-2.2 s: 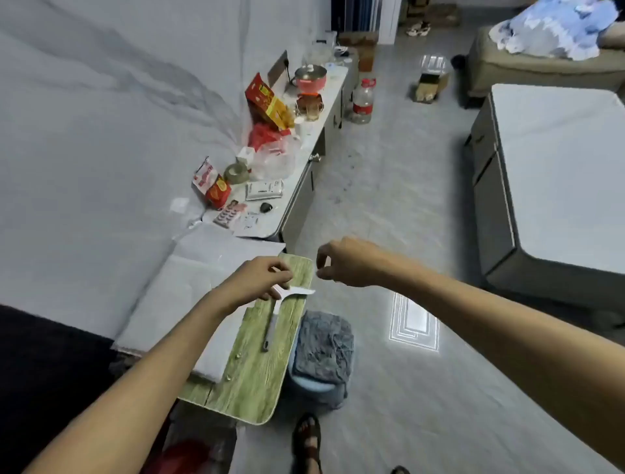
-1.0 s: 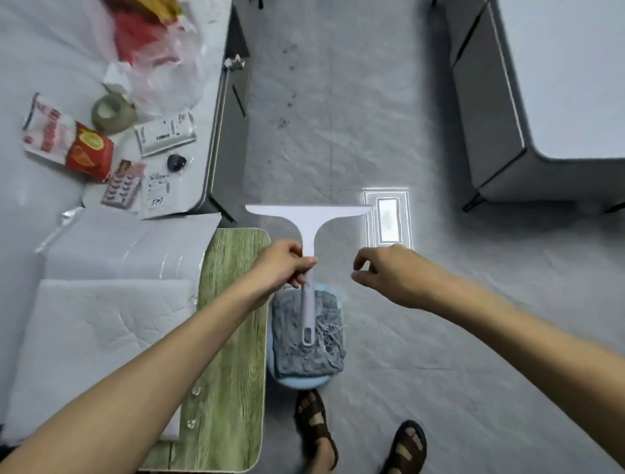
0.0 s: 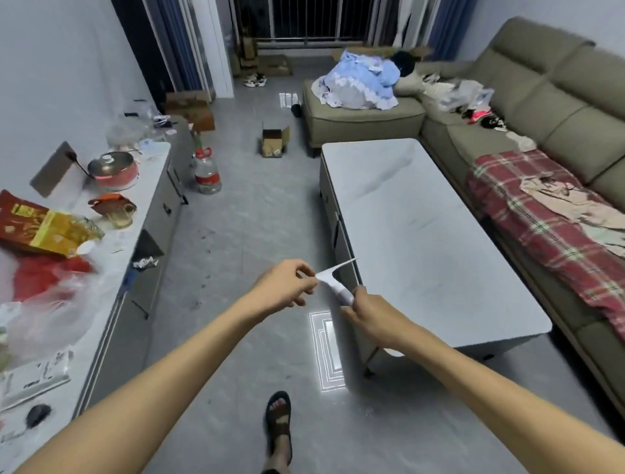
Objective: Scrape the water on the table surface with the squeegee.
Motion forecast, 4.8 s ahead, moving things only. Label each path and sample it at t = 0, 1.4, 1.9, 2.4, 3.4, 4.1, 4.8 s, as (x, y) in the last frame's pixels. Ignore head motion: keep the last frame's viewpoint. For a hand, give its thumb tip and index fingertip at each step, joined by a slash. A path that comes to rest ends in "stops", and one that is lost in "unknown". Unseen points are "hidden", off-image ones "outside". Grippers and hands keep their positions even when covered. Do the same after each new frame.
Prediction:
white plastic squeegee: (332, 281) (373, 107) (393, 110) (410, 128) (422, 135) (411, 143) (396, 144)
left hand: (316, 279)/(317, 279) (347, 83)/(347, 87) (368, 88)/(367, 90) (372, 133)/(373, 134) (373, 143)/(376, 143) (373, 141)/(376, 142) (371, 138)/(374, 138)
right hand: (344, 306)/(355, 308) (375, 104)/(372, 112) (393, 108)/(392, 110) (406, 129)/(407, 129) (416, 135)/(417, 136) (407, 138)/(412, 141) (393, 143)/(397, 141)

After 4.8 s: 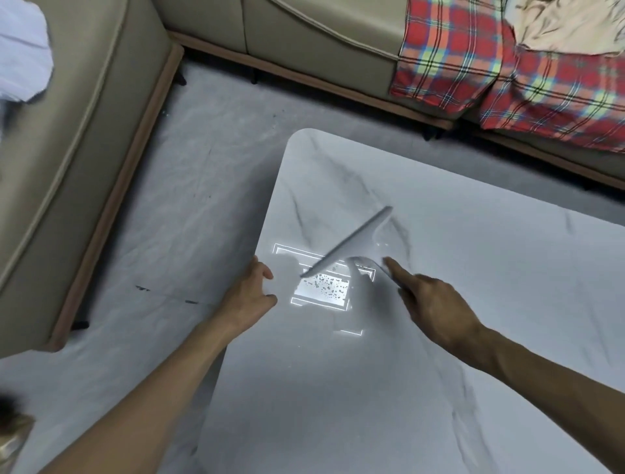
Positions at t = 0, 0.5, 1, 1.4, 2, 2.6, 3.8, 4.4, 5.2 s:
white plastic squeegee: (373, 254) (344, 175) (376, 301) (265, 327) (379, 344) (294, 392) (345, 445) (288, 473) outside
left hand: (271, 296)/(269, 277) (245, 299)/(240, 297) (251, 321)/(245, 294) (211, 333)/(208, 323) (227, 335)/(228, 331) (219, 409)/(211, 383) outside/(216, 449) outside/(241, 463) outside/(290, 455)
right hand: (403, 289)/(387, 258) (343, 202)/(348, 182) (420, 331)/(399, 300) (303, 341)/(284, 317) (423, 368)/(405, 338) (333, 398)/(309, 380) (397, 457)/(368, 435) (343, 473)/(308, 459) outside

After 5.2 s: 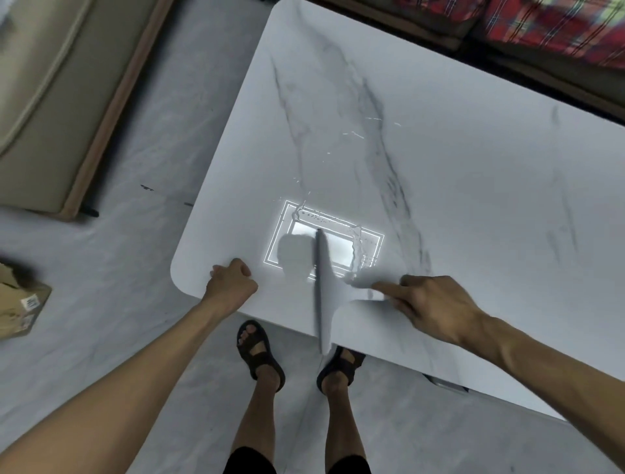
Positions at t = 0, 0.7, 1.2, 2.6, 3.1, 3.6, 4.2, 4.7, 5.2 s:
white plastic squeegee: (349, 292) (296, 260) (357, 256) (387, 131) (247, 153) (394, 127) (446, 38) (488, 102) (471, 83)
left hand: (245, 288)/(248, 277) (212, 273)/(222, 276) (233, 249)/(239, 246) (285, 179)/(280, 162) (225, 148)/(216, 136) (302, 152)/(299, 134) (335, 159)/(327, 144) (336, 157)/(329, 146) (332, 164)/(328, 154)
right hand: (392, 300)/(372, 281) (336, 262)/(321, 252) (398, 267)/(386, 252) (425, 134)/(411, 129) (279, 147)/(266, 144) (430, 130)/(416, 129) (453, 51)/(451, 51) (498, 108)/(490, 117) (469, 102)/(459, 121)

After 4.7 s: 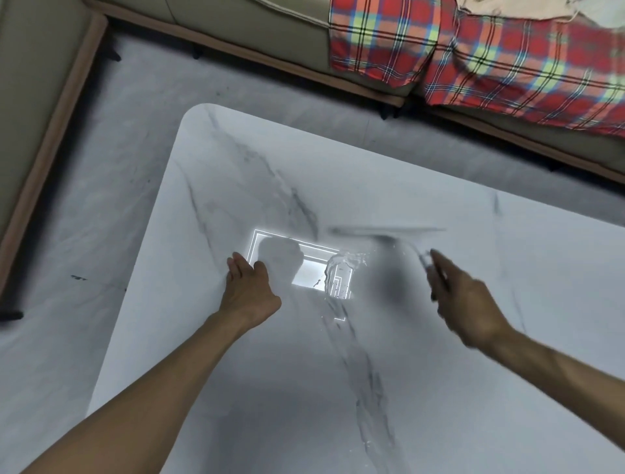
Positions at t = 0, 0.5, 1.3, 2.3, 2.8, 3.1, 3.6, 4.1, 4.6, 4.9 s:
white plastic squeegee: (417, 243) (395, 229) (375, 263) (389, 218) (393, 352) (406, 388) outside (403, 417) outside outside
left hand: (264, 292)/(258, 270) (261, 297)/(257, 281) (261, 334)/(256, 324) (281, 343)/(268, 318) (279, 380)/(274, 372) (261, 407)/(260, 405) (181, 446)/(180, 422) (264, 444)/(264, 430) (224, 452)/(212, 421) (225, 464)/(216, 429)
right hand: (427, 258)/(422, 255) (395, 253)/(389, 266) (391, 299)/(389, 271) (395, 247)/(395, 224) (425, 398)/(416, 364) (440, 441)/(437, 401) outside/(247, 461) (447, 445)/(430, 412) outside/(291, 471) outside/(309, 468)

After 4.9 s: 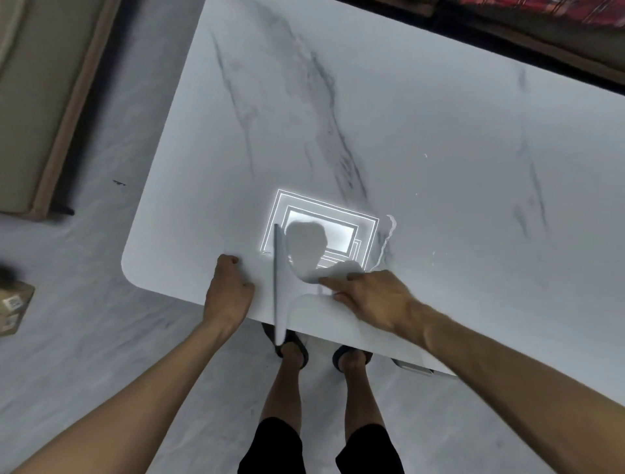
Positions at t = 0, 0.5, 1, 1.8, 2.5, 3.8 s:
white plastic squeegee: (302, 287) (386, 295) (376, 294) (404, 340) (402, 341) (496, 81)
left hand: (242, 283)/(236, 258) (272, 286)/(266, 258) (301, 312)/(300, 283) (330, 315)/(326, 296) (299, 315)/(301, 302) (365, 216)/(367, 205)
right hand: (335, 292)/(316, 276) (422, 303)/(400, 284) (409, 301)/(389, 283) (436, 340)/(412, 325) (431, 336)/(402, 322) (515, 99)/(510, 85)

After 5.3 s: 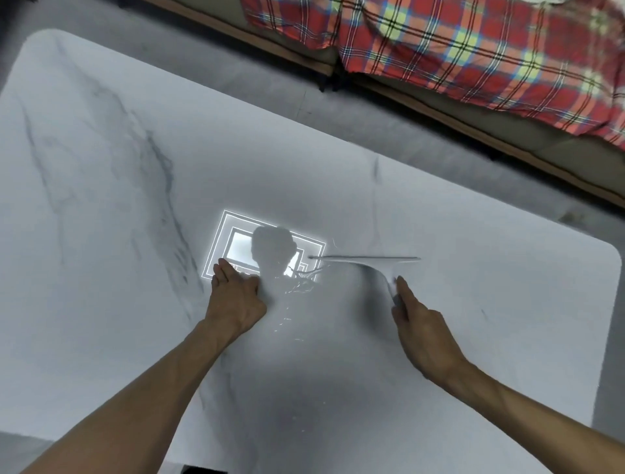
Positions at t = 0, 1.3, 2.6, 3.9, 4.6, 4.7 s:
white plastic squeegee: (387, 269) (334, 184) (213, 471) (321, 436) (345, 466) (375, 465)
left hand: (246, 292)/(252, 289) (210, 341)/(216, 335) (141, 423)/(142, 434) (215, 427)/(218, 402) (246, 459)/(252, 436) (253, 460)/(259, 433)
right hand: (395, 295)/(395, 268) (333, 211)/(343, 182) outside/(238, 453) (360, 466)/(351, 429) outside/(373, 457) outside/(399, 455)

